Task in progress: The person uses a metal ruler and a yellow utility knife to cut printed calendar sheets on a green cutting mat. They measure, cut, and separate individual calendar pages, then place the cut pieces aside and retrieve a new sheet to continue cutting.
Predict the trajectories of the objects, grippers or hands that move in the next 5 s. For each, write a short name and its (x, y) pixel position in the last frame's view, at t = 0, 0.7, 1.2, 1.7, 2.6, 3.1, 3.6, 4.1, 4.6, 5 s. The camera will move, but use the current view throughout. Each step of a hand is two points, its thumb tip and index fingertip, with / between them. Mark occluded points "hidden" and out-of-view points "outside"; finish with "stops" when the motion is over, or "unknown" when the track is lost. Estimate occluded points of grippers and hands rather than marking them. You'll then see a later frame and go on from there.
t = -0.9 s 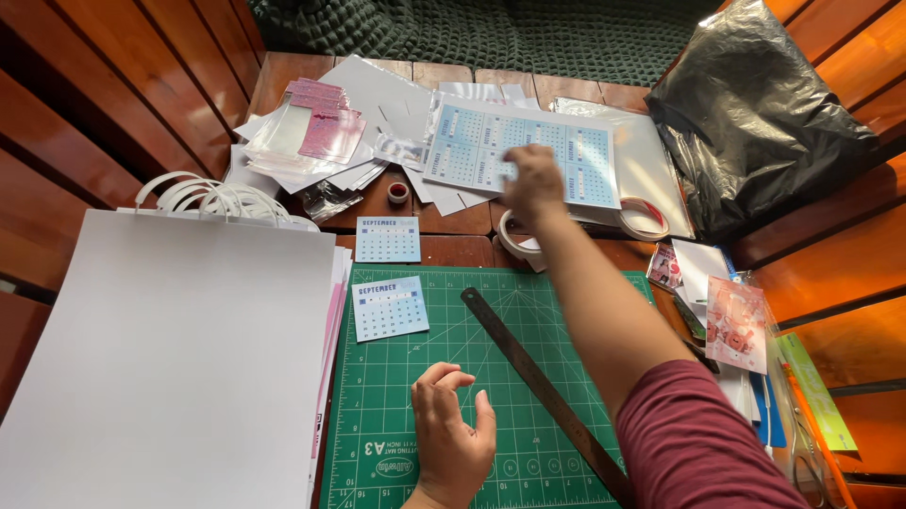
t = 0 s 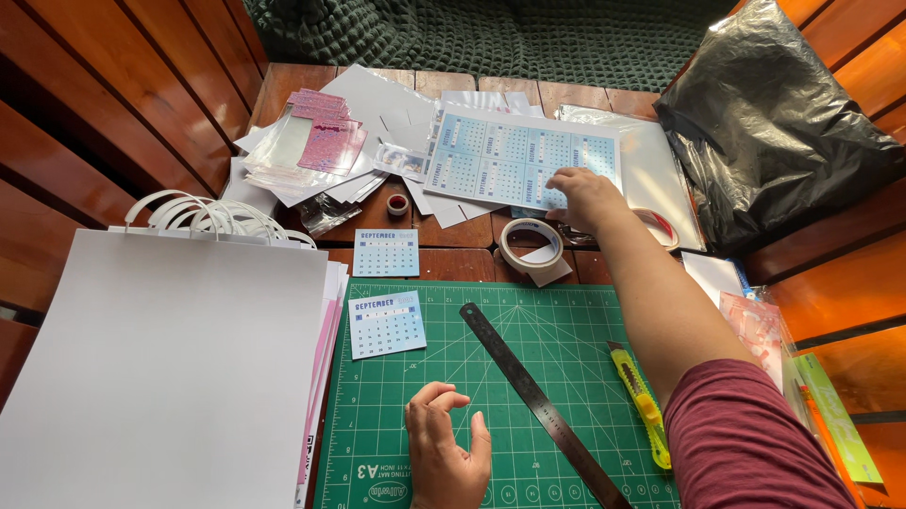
stack of blue printed calendar sheets: (521, 161) (525, 146) (607, 146) outside outside outside outside outside outside outside
left hand: (477, 417)/(464, 404) (477, 415)/(464, 401) (477, 415)/(465, 405) (475, 449)/(466, 408) outside/(540, 410) outside/(581, 428) outside/(593, 443) outside/(592, 443) outside/(600, 449) outside/(586, 442)
right hand: (548, 216)/(547, 188) (570, 182)/(548, 166) (708, 156)/(667, 122) (747, 463)/(696, 398) outside/(624, 465) outside/(630, 444) outside/(632, 446) outside/(632, 446) outside/(628, 446) outside/(618, 436)

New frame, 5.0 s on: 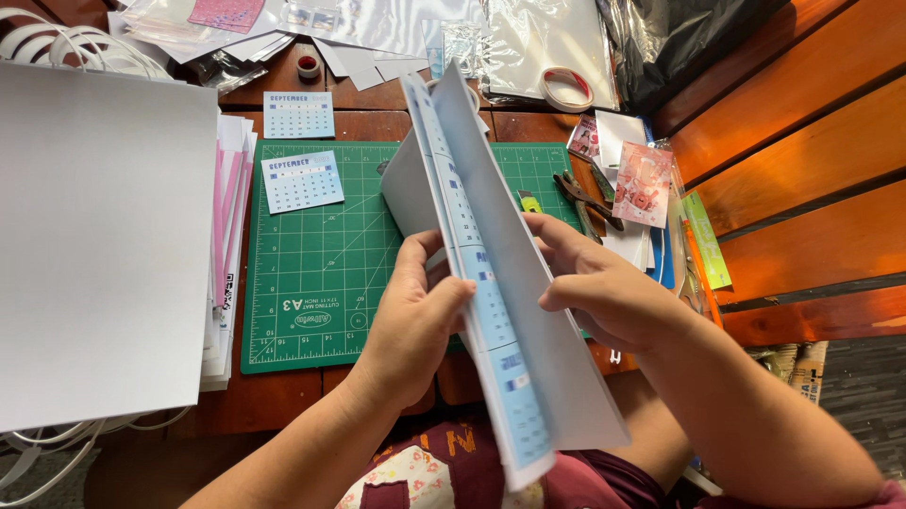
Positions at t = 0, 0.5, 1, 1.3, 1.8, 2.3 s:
stack of blue printed calendar sheets: (521, 269) (527, 253) outside outside (416, 18) (416, 18)
blue January–August calendar sheets: (467, 276) (443, 293) (419, 271) (423, 249) (432, 256) (438, 273)
left hand: (471, 276)/(463, 233) (420, 278)/(450, 257) (357, 284)/(356, 254) (368, 290)/(327, 244) (381, 293)/(355, 255) (370, 273)/(369, 278)
right hand: (534, 301)/(492, 227) (510, 246)/(485, 221) outside outside (398, 55)/(392, 33) (496, 230)/(510, 202)

